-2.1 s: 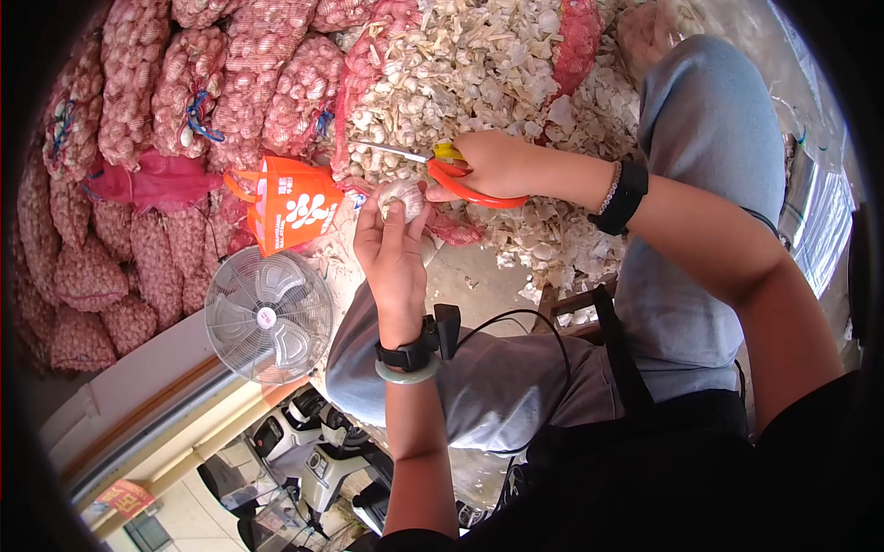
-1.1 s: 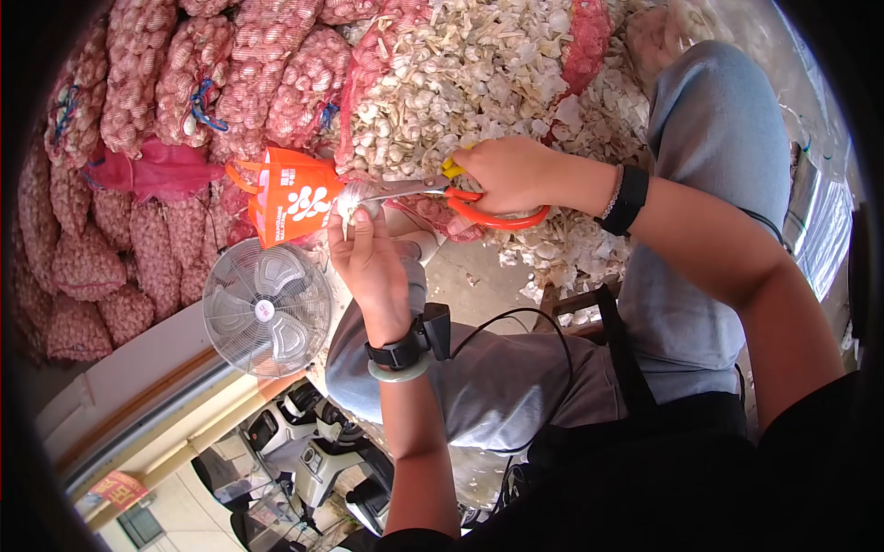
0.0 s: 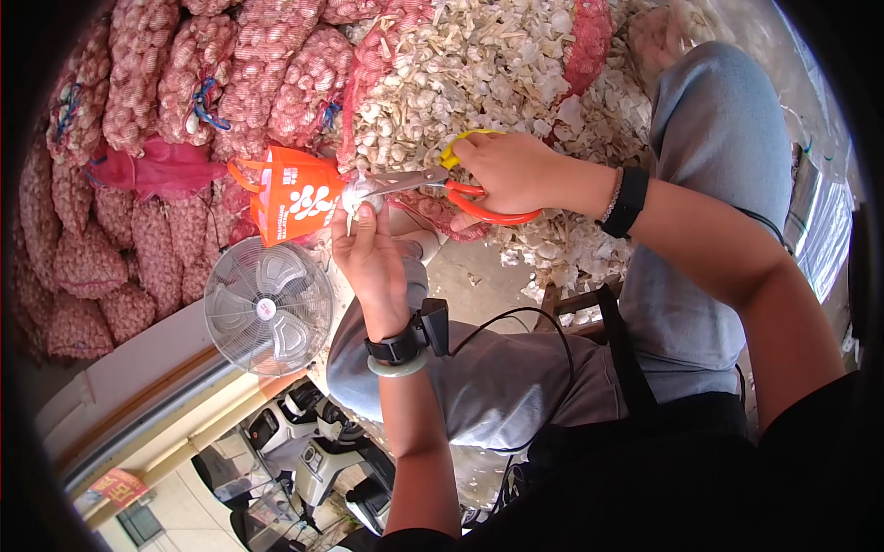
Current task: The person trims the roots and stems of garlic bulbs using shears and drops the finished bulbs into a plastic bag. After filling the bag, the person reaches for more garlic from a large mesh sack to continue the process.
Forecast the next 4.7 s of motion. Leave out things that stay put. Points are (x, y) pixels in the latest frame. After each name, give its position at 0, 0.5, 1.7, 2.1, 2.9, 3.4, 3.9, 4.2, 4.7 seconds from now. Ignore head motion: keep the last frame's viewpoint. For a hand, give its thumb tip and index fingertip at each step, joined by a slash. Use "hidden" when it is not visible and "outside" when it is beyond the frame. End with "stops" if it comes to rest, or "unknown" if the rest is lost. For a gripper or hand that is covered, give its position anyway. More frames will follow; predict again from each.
orange and yellow handled shears: (443, 177) (446, 178) (445, 111) (440, 125) (437, 159) (447, 175) (447, 184) (447, 186) (452, 176)
white garlic bulb: (362, 199) (364, 199) (440, 198) (438, 198) (389, 192) (367, 195) (363, 197) (363, 198) (371, 193)
left hand: (359, 208)/(352, 193) (373, 205)/(351, 189) (448, 214)/(422, 177) (446, 212)/(420, 179) (387, 199)/(386, 181) (356, 211)/(364, 193) (353, 208)/(359, 194) (352, 211)/(359, 196) (365, 207)/(363, 185)
right hand: (455, 219)/(474, 161) (452, 213)/(482, 167) (452, 150)/(464, 128) (442, 193)/(453, 159) (449, 207)/(466, 148) (463, 220)/(477, 153) (455, 223)/(480, 168) (446, 218)/(486, 186) (440, 209)/(494, 190)

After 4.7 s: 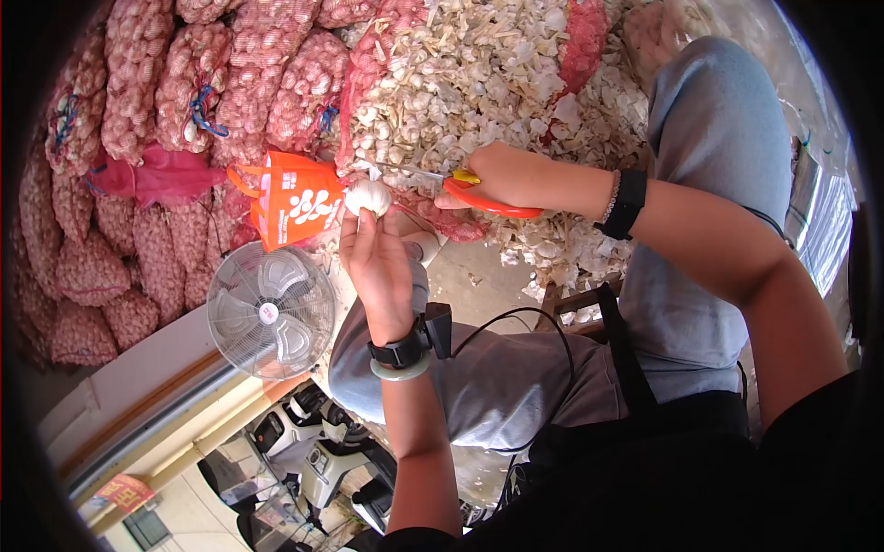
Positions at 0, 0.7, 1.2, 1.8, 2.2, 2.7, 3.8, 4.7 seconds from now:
white garlic bulb: (367, 199) (358, 202) (355, 204) (358, 201) (364, 200) (358, 205) (375, 210) (365, 219)
left hand: (361, 212)/(359, 190) (354, 217)/(342, 196) (345, 222)/(347, 195) (354, 218)/(345, 191) (357, 216)/(352, 192) (349, 217)/(342, 196) (364, 218)/(355, 196) (343, 230)/(348, 206)
right hand: (436, 213)/(491, 192) (454, 228)/(467, 178) (442, 233)/(469, 200) (439, 214)/(487, 186) (446, 242)/(470, 173) (444, 229)/(468, 166) (455, 217)/(483, 184) (461, 219)/(459, 156)

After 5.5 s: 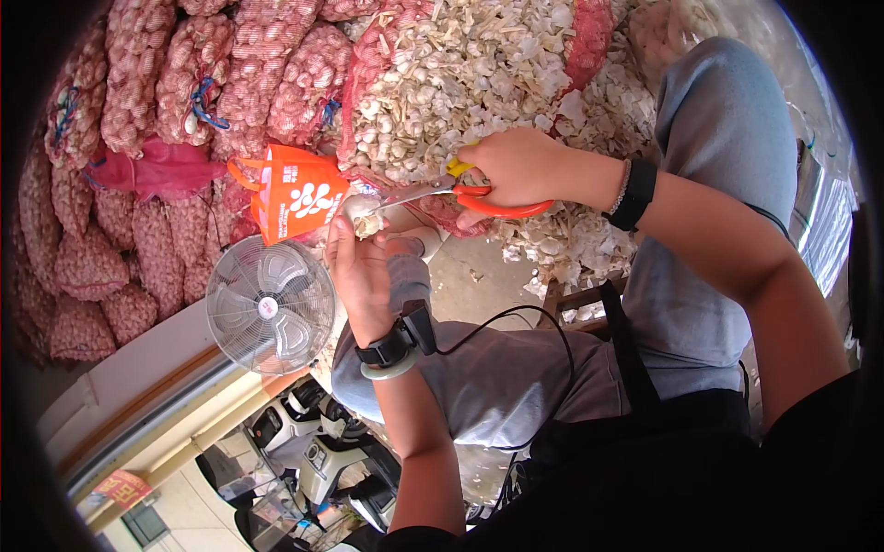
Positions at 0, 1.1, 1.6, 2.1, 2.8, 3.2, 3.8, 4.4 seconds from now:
white garlic bulb: (363, 215) (371, 213) (371, 213) (379, 218) stops
left hand: (334, 221)/(352, 201) (363, 220)/(365, 197) (365, 217)/(363, 194) (373, 227)/(374, 201) (381, 222)/(373, 195) (387, 222)/(370, 197) (394, 230)/(375, 211) (386, 230)/(364, 213)
right hand: (469, 227)/(479, 170) (464, 209)/(477, 171) (462, 214)/(477, 175) (465, 207)/(473, 168) (465, 218)/(466, 152) (465, 223)/(476, 166) (467, 203)/(462, 144) (466, 219)/(473, 166)

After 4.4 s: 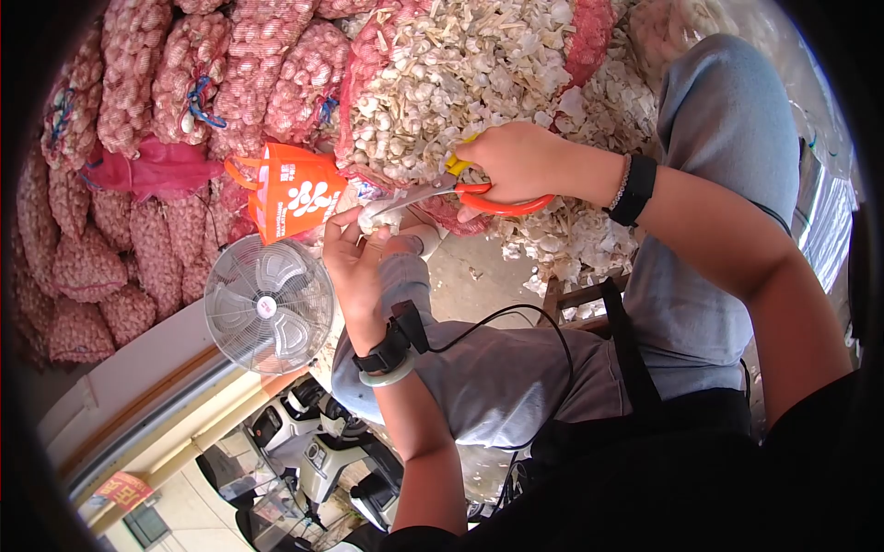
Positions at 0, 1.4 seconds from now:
white garlic bulb: (380, 218) (351, 218)
left hand: (385, 228)/(363, 211) (350, 227)/(334, 198)

